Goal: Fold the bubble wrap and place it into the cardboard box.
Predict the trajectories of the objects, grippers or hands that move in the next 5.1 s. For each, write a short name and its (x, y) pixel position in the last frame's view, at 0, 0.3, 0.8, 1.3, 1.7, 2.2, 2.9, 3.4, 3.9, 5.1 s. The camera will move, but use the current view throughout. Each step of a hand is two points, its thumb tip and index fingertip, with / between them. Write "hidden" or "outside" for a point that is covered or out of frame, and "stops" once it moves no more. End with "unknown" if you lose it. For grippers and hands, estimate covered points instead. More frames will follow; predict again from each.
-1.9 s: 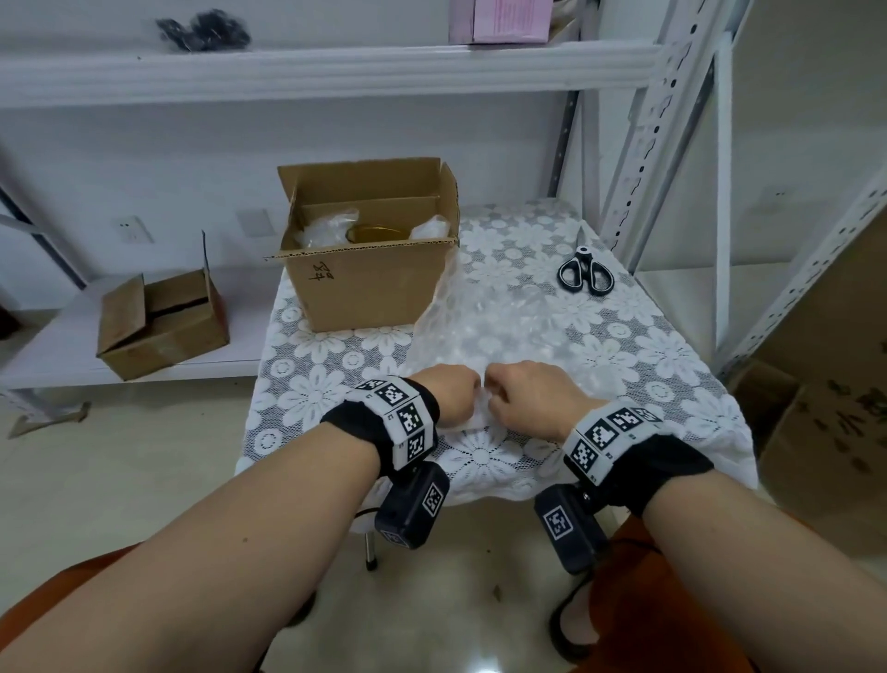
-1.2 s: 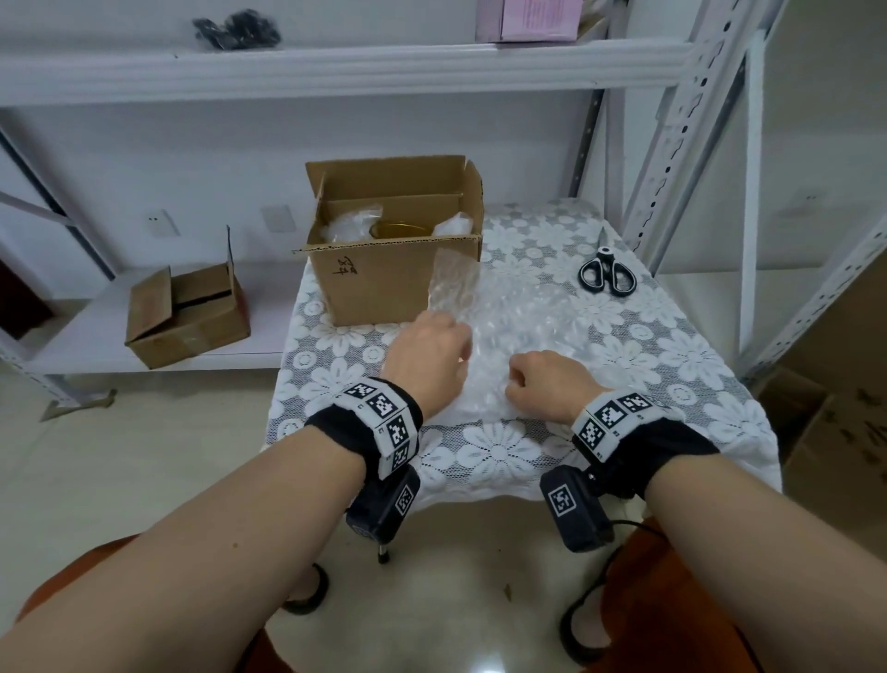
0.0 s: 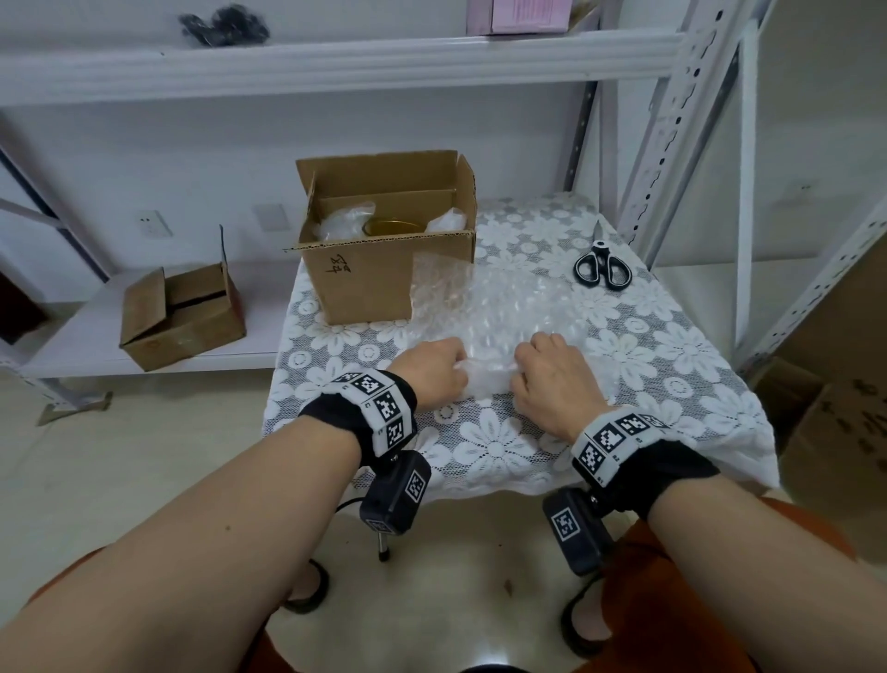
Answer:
clear bubble wrap: (495, 326) (480, 351) (485, 353) (480, 359) (482, 363) (479, 362) (464, 382) (478, 376) (468, 368) (479, 350)
left hand: (463, 367)/(464, 363) (449, 369)/(443, 387) (464, 358)/(467, 358) (479, 398)/(472, 366) (476, 384)/(469, 357) (467, 368)/(461, 354) (440, 346)/(449, 346) (465, 374)/(468, 339) (455, 347)/(461, 333) (435, 383)/(441, 318)
right hand: (517, 367)/(521, 369) (508, 365)/(509, 370) (503, 358)/(507, 357) (491, 359)/(497, 359) (489, 393)/(488, 359) (511, 379)/(492, 357) (491, 368)/(484, 367) (505, 346)/(497, 343) (486, 371)/(483, 354) (527, 378)/(502, 313)

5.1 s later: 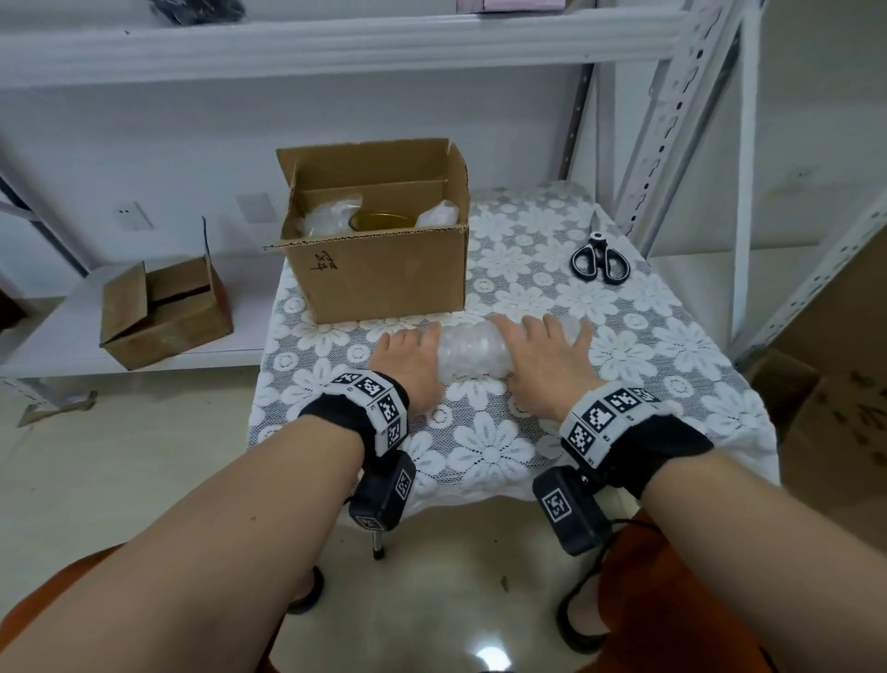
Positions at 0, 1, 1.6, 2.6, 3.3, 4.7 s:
clear bubble wrap: (473, 350) (433, 179) (383, 167) (391, 203) (381, 207) (375, 210)
left hand: (427, 385)/(433, 317) (372, 211)/(369, 142) (335, 202)/(339, 182) (368, 225)/(363, 164) (377, 211)/(373, 196) (365, 227)/(360, 195)
right hand: (523, 379)/(496, 311) (459, 206)/(468, 153) (419, 190)/(420, 138) (423, 194)/(412, 177) (387, 226)/(401, 209) (374, 223)/(387, 207)

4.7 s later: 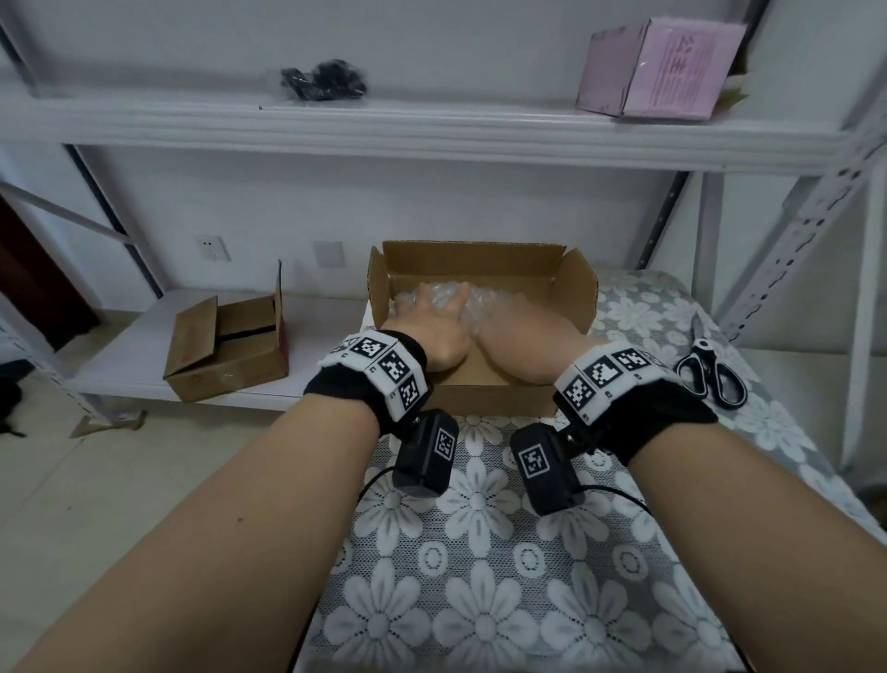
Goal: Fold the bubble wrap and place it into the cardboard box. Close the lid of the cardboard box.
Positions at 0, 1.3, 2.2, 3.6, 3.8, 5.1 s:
clear bubble wrap: (474, 301) (439, 299) (468, 294) (477, 298) stops
left hand: (466, 323)/(461, 285) (412, 319)/(383, 261) (516, 359)/(484, 297) (489, 385)/(504, 308) (464, 368)/(496, 314) (487, 351)/(482, 301)
right hand: (479, 323)/(488, 301) (413, 329)/(411, 302) (495, 296)/(482, 304) (497, 338)/(520, 296) (498, 390)/(516, 316) (521, 316)/(547, 265)

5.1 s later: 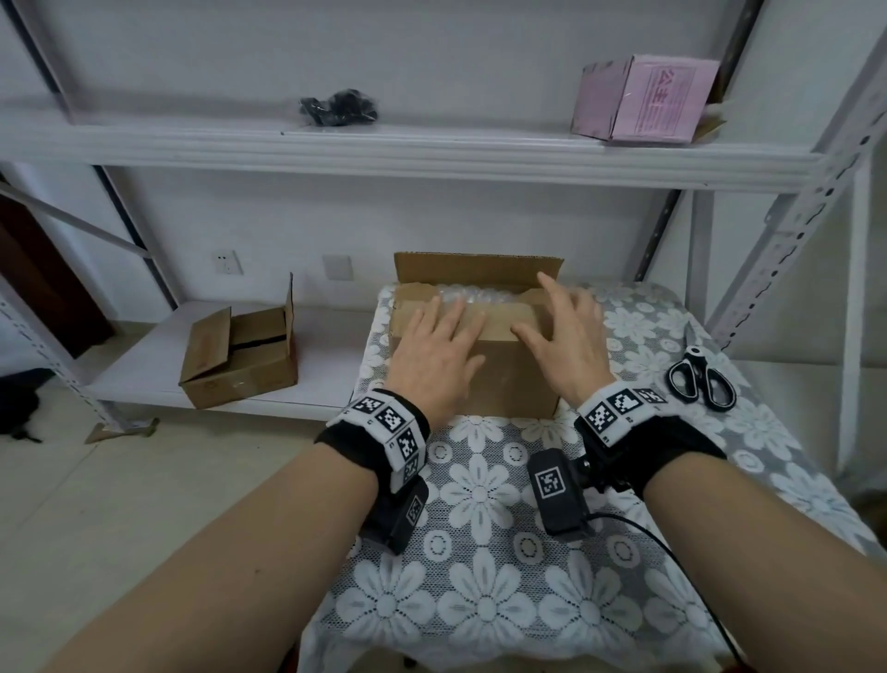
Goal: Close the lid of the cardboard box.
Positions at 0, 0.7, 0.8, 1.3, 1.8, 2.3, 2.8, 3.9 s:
left hand: (487, 352)/(483, 307) (495, 389)/(484, 312) (493, 390)/(484, 313) (487, 395)/(483, 312) (490, 370)/(463, 287) (482, 338)/(465, 288) (482, 334)/(463, 291) (495, 326)/(470, 282)
right hand: (519, 321)/(543, 274) (501, 335)/(500, 326) (497, 319)/(503, 322) (490, 296)/(500, 257) (487, 319)/(499, 292) (475, 332)/(502, 301) (475, 327)/(500, 324) (513, 335)/(529, 302)

